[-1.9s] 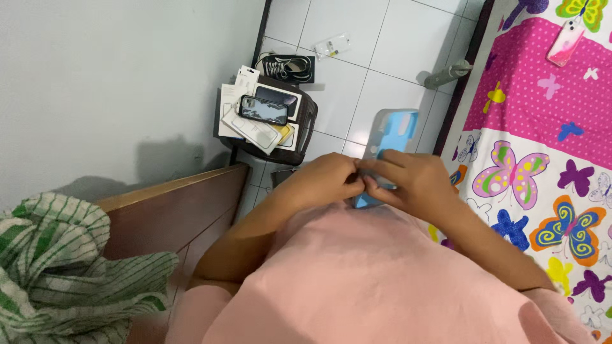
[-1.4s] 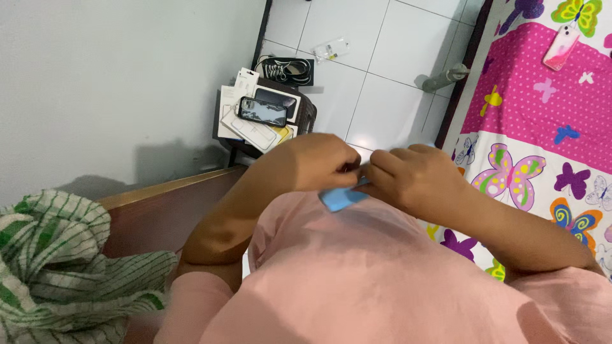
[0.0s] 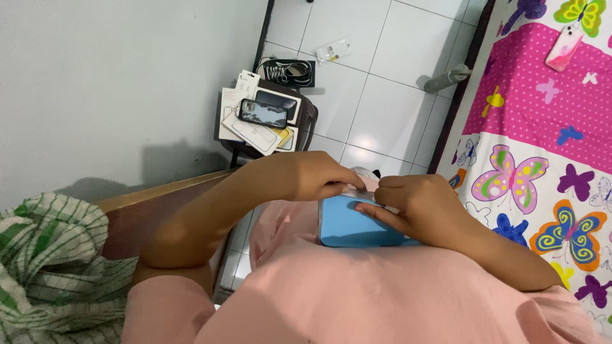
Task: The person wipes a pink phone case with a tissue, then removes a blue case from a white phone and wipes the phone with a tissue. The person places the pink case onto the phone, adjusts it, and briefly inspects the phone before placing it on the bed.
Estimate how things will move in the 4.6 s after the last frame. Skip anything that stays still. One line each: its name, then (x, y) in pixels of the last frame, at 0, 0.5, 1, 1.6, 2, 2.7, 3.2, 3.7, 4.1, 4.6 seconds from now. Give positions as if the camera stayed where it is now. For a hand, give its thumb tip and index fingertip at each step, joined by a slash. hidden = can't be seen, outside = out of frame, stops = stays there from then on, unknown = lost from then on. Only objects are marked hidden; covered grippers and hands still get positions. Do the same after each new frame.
light blue phone case: (365, 222) (401, 195) (429, 103) (293, 111) (284, 99) (284, 99) (284, 99) (284, 99) hidden hidden
translucent patterned phone case: (352, 193) (340, 201) (317, 100) (226, 129) (229, 136) (354, 90) (490, 130) (571, 109) outside outside
crumpled white tissue: hidden (449, 204) (438, 155) (318, 132) (345, 148) (392, 153) (420, 127) (457, 128) (537, 93) (482, 73)
left hand: (343, 190)/(360, 188) (319, 186)/(325, 177) (305, 131)/(303, 112) (230, 151)/(224, 141) (231, 153)/(223, 142) (322, 87)/(357, 87) (453, 120)/(470, 121) (539, 103)/(546, 129) outside/(597, 91) outside
right hand: (362, 210)/(385, 209) (422, 191)/(450, 199) (448, 108)/(446, 114) (297, 108)/(298, 114) (331, 123)/(327, 131) (420, 134)/(410, 125) (475, 143)/(491, 124) (573, 137)/(594, 127) outside outside

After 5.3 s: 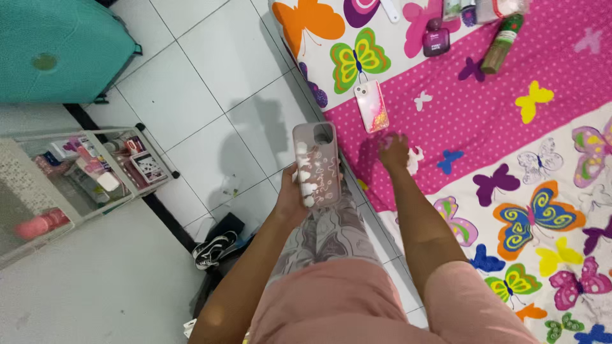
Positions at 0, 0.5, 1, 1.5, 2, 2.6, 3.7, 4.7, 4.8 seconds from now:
translucent patterned phone case: (318, 164) (316, 141) (337, 155) (383, 193) stops
white phone in pink glitter case: (371, 106) (374, 89) (391, 131) (348, 213) (242, 243) (224, 244) (278, 327) outside outside
left hand: (299, 163)/(331, 157) (296, 141)/(316, 134) (320, 147)/(331, 151) (313, 174)/(358, 170) (226, 201)/(250, 178) (210, 205)/(232, 170) (250, 265)/(310, 272) (211, 271)/(288, 264) (214, 266)/(290, 265)
right hand: (379, 140)/(394, 129) (362, 116)/(381, 95) (412, 155)/(385, 147) (353, 262)/(368, 236) (301, 269)/(293, 245) (293, 265)/(274, 247) (281, 317)/(263, 297) outside outside

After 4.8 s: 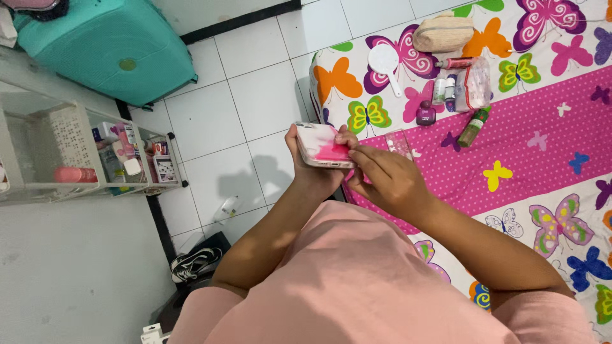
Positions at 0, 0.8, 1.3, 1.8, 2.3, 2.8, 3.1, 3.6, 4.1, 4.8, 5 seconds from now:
white phone in pink glitter case: (324, 145) (325, 143) (307, 128) (301, 126) (315, 146) (337, 156) (335, 159) (325, 164) (319, 176) (334, 192) (334, 209)
left hand: (290, 122)/(339, 129) (299, 115)/(344, 119) (294, 112)/(312, 123) (290, 110)/(302, 122) (295, 127)/(332, 116) (352, 182)/(329, 126) (349, 171)/(329, 132) (330, 159)/(319, 157) (322, 174)/(321, 181) (312, 152)/(376, 179) (323, 167)/(378, 195)
right hand: (352, 173)/(354, 150) (360, 195)/(352, 168) (338, 169)/(341, 145) (327, 163)/(331, 143) (332, 171)/(333, 152) (358, 163)/(354, 142) (363, 181)/(355, 151) (356, 183)/(352, 162) (360, 204)/(352, 184) (374, 170)/(355, 152) (391, 209)/(357, 186)

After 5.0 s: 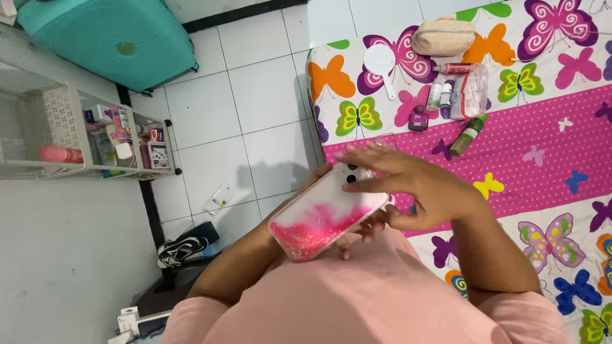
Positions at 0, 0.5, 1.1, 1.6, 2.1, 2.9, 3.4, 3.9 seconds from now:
white phone in pink glitter case: (327, 212) (316, 220) (366, 146) (318, 144) (320, 142) (345, 182) (353, 186) (350, 191)
left hand: (316, 170)/(372, 198) (328, 205)/(359, 213) (325, 151)/(368, 163) (339, 150)/(309, 121) (345, 148)/(310, 121) (363, 201)/(343, 151) (369, 212)/(349, 156) (369, 211)/(348, 157)
right hand: (383, 213)/(348, 189) (381, 243)/(354, 222) (421, 183)/(419, 166) (358, 197)/(359, 173) (352, 190)/(355, 174) (369, 182)/(365, 163) (370, 195)/(368, 177) (375, 193)/(371, 164)

